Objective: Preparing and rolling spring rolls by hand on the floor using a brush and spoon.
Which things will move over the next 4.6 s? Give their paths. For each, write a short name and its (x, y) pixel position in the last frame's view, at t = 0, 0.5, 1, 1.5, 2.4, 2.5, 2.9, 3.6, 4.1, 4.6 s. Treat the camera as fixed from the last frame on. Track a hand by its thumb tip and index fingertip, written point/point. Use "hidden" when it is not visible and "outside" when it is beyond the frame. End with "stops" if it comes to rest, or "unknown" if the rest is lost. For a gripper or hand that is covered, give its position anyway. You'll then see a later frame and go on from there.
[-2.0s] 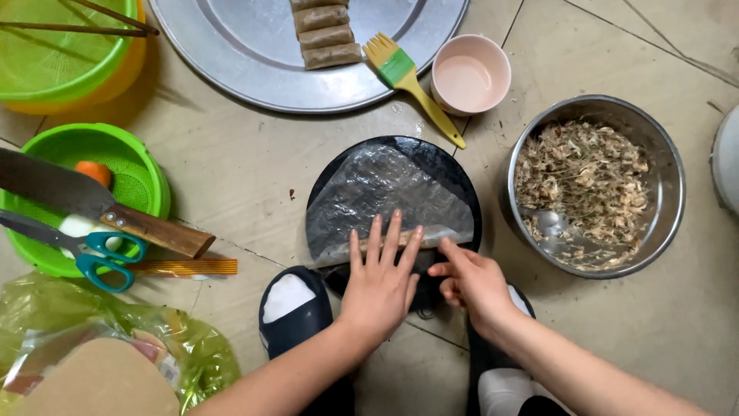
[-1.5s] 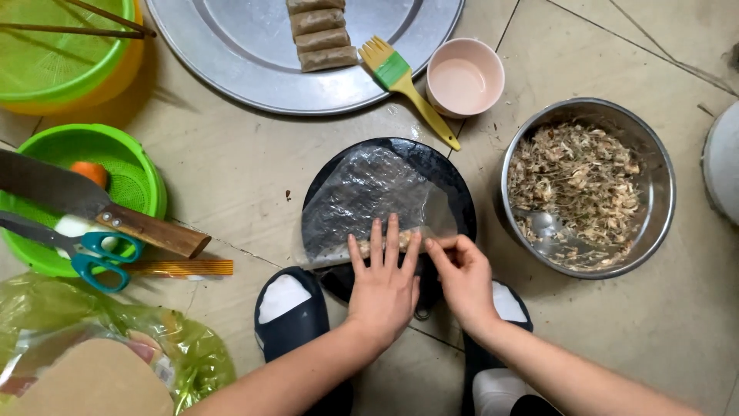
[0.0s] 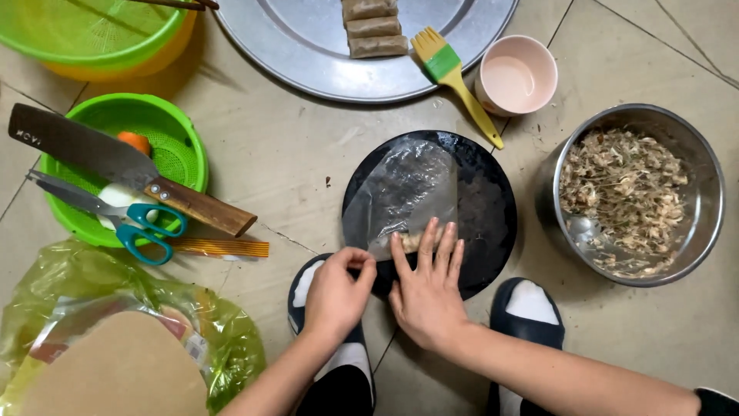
rice paper spring roll with filling: (406, 238) (415, 241) (425, 239) (431, 236) (436, 239) (438, 240) (435, 239) (437, 236) (434, 238) (432, 228)
left hand: (371, 261)/(372, 264) (403, 262)/(360, 224) (404, 259)/(403, 249) (415, 259)/(422, 237) (432, 262)/(448, 247) (432, 262)/(449, 247) (441, 266)/(459, 249) (428, 271)/(444, 241) (419, 255)/(426, 237) (420, 236)/(419, 222)
right hand: (396, 286)/(393, 235) (401, 293)/(420, 237) (408, 292)/(417, 248) (427, 292)/(431, 260) (470, 281)/(468, 284) (480, 281)/(475, 285) (469, 287)/(466, 283) (455, 252)/(448, 238) (454, 249)/(447, 238) (450, 226)/(440, 220)

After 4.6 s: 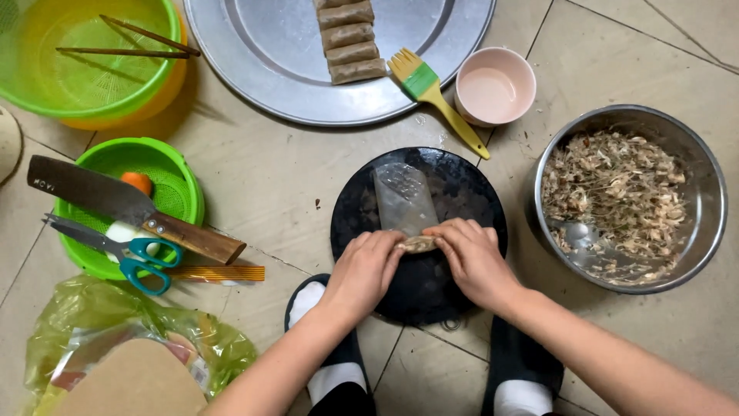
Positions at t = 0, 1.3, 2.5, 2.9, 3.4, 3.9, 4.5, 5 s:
left hand: (404, 253)/(403, 239) (395, 260)/(393, 240) (388, 239)/(380, 232) (424, 271)/(404, 257) (439, 286)/(422, 255) (402, 250)/(415, 229) (406, 247)/(415, 227) (401, 244)/(415, 225)
right hand: (434, 241)/(425, 235) (430, 258)/(429, 246) (435, 255)/(431, 238) (434, 273)/(423, 256) (525, 260)/(520, 260) (601, 281)/(568, 263) (603, 260)/(603, 235) (454, 258)/(447, 240)

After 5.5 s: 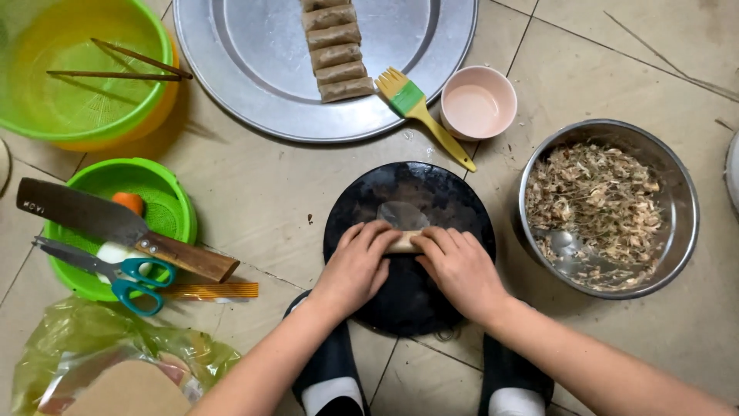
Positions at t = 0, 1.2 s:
rice paper spring roll with filling: (403, 242) (411, 217)
left hand: (386, 262)/(397, 235) (396, 219)/(397, 215)
right hand: (418, 257)/(417, 240) (432, 205)/(436, 195)

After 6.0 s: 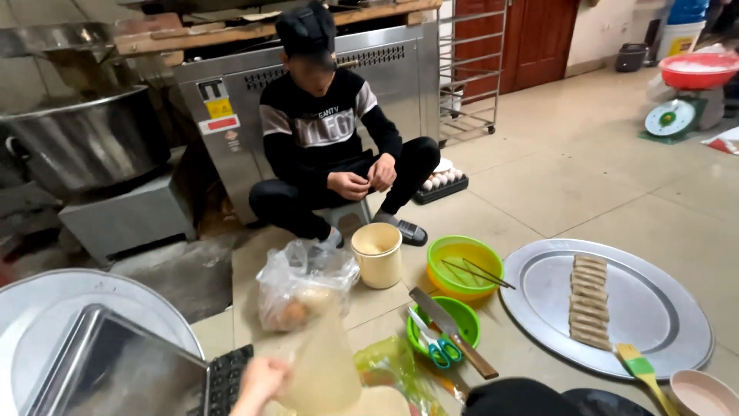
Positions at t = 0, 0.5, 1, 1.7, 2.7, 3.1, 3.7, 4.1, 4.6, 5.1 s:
translucent rice paper sheet: (321, 364) (443, 297) (522, 373) outside stops
yellow and green pastry brush: (649, 380) (649, 380) (649, 380) (649, 380) (659, 387) (703, 392) outside (735, 379) outside outside
left hand: (291, 354)/(293, 360) (466, 304)/(479, 304) (628, 351)/(635, 360) outside unknown

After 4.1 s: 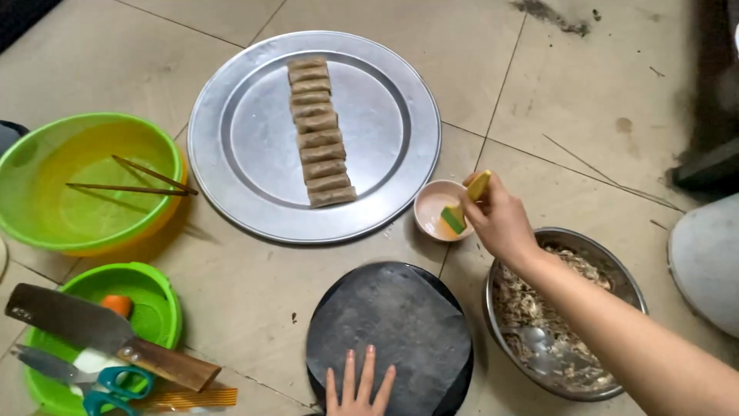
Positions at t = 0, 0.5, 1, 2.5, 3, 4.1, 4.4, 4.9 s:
yellow and green pastry brush: (466, 201) (482, 197) (496, 192) (464, 209) (401, 299) (428, 318) (382, 322) (404, 383)
left hand: (402, 394)/(394, 359) (401, 401)/(396, 364) outside/(394, 368) outside/(395, 374) outside/(380, 373) outside/(358, 398) outside/(357, 408) outside/(348, 412)
right hand: (461, 197)/(466, 188) (477, 193)/(475, 195) (493, 185)/(494, 180) (459, 205)/(460, 199) (402, 310)/(395, 302) (437, 328)/(435, 339) (397, 337)/(393, 345) (424, 399)/(429, 412)

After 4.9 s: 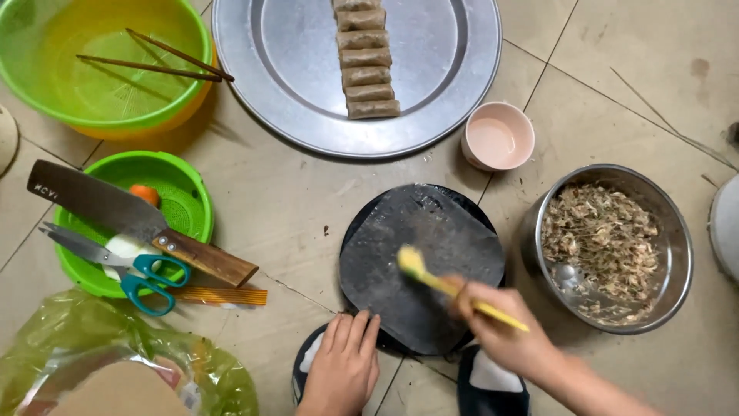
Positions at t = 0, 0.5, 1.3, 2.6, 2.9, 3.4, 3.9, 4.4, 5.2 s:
yellow and green pastry brush: (455, 292) (505, 286) (493, 342) (583, 139) (531, 256) (515, 252) (524, 230) (513, 354) (401, 333)
left hand: (374, 352)/(378, 318) (373, 353)/(376, 318) (372, 352)/(377, 317) (368, 353)/(386, 324) (371, 353)/(388, 324) (372, 356)/(387, 324) (369, 352)/(386, 319) (365, 352)/(377, 318) (356, 349)/(335, 308)
right hand: (463, 312)/(471, 322) (504, 306)/(516, 322) (504, 358)/(520, 368) (571, 139)/(568, 137) (532, 268)/(522, 266) (522, 267)/(518, 272) (522, 247)/(523, 254) (516, 379)/(517, 387) (415, 345)/(412, 360)

